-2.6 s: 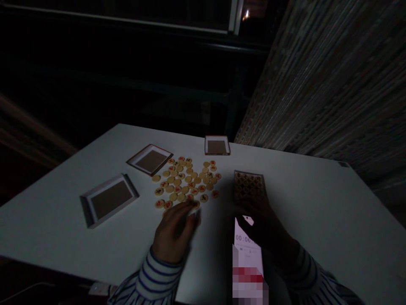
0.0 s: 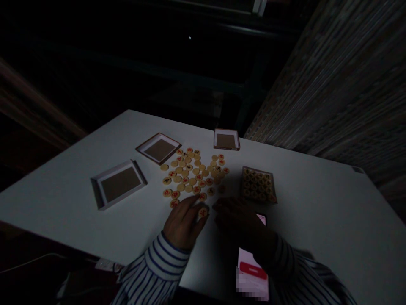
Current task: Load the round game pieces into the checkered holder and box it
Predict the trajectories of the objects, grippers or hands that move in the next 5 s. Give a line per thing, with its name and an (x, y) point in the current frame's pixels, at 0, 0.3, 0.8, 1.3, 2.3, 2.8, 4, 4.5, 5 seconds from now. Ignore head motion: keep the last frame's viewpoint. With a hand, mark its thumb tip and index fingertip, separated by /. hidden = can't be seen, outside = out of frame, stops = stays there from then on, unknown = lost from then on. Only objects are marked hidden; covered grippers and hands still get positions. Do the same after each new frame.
round wooden game piece with red character: (203, 213) (207, 210) (230, 205) (257, 198) hidden hidden (287, 182) stops
left hand: (203, 217)/(205, 205) (206, 214)/(207, 201) (218, 209)/(219, 196) (233, 204)/(237, 194) (258, 198)/(259, 195) (254, 198)/(258, 191) (254, 195)/(254, 191) (254, 195)/(254, 194) (254, 193)/(252, 189)
right hand: (218, 220)/(213, 211) (222, 218)/(216, 207) (233, 212)/(227, 199) (250, 206)/(244, 195) (266, 200)/(261, 195) (264, 199)/(260, 193) (261, 198)/(258, 192) stops

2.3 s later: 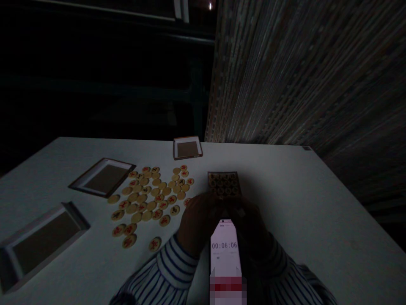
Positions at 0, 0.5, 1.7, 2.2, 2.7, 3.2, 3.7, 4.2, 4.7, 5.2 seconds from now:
left hand: (220, 207)/(222, 203) (217, 209)/(220, 199) (216, 205)/(217, 199) (215, 206)/(217, 203) (215, 203)/(215, 198) (215, 203)/(217, 199) (216, 203)/(217, 199) (217, 204)/(217, 199) (217, 204)/(218, 200) (209, 202)/(210, 198)
right hand: (228, 206)/(223, 203) (227, 206)/(223, 201) (223, 207)/(220, 200) (225, 206)/(219, 201) (223, 207)/(220, 200) (224, 207)/(220, 200) (223, 207)/(221, 200) (223, 209)/(220, 199) (225, 207)/(221, 201) (237, 198)/(234, 193)

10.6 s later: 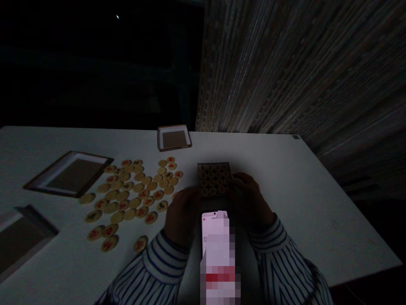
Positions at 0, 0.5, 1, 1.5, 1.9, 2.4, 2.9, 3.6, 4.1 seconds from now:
left hand: (198, 197)/(199, 190) (198, 196)/(199, 190) (198, 196)/(200, 191) (199, 196)/(200, 191) (199, 197)/(201, 191) (199, 197)/(201, 191) (198, 197)/(199, 191) (198, 209)/(200, 205) (157, 254)/(163, 245)
right hand: (230, 189)/(227, 180) (230, 190)/(229, 181) (223, 193)/(223, 184) (229, 192)/(229, 183) (231, 191)/(230, 182) (232, 190)/(230, 182) (247, 180)/(245, 175) (243, 182)/(240, 182) (212, 207)/(208, 201)

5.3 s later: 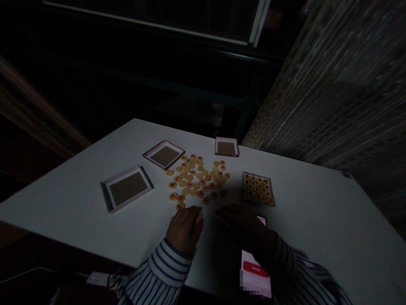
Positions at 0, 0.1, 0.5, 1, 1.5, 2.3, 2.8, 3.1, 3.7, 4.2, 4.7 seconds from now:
round wooden game piece with red character: (199, 215) (199, 216) (200, 217) (207, 215) (215, 211) (233, 200) hidden hidden hidden hidden hidden
left hand: (200, 220)/(201, 210) (200, 220)/(202, 210) (200, 220)/(202, 210) (209, 218)/(210, 209) (217, 214)/(219, 204) (235, 203)/(235, 193) (246, 196)/(247, 188) (254, 191)/(256, 185) (257, 196)/(261, 193) (259, 194)/(259, 192) (255, 191)/(257, 191)
right hand: (221, 225)/(216, 218) (221, 224)/(216, 218) (223, 224)/(218, 217) (228, 222)/(222, 213) (239, 214)/(231, 205) (263, 199)/(257, 195) (277, 195)/(271, 190) (277, 194)/(271, 190) (263, 195)/(260, 191) (264, 196)/(259, 192) (260, 198)/(257, 189)

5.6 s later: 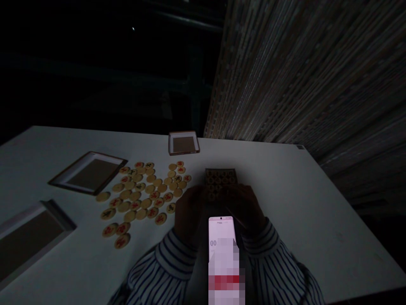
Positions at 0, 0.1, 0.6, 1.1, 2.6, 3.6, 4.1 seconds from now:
left hand: (205, 191)/(206, 188) (204, 191)/(205, 187) (202, 192)/(204, 188) (202, 192)/(203, 188) (202, 192)/(204, 188) (199, 191)/(201, 188) (191, 189)/(191, 185)
right hand: (224, 197)/(222, 192) (224, 198)/(221, 192) (221, 197)/(220, 192) (221, 197)/(221, 193) (222, 197)/(221, 195) (242, 185)/(240, 181) (250, 185)/(247, 182)

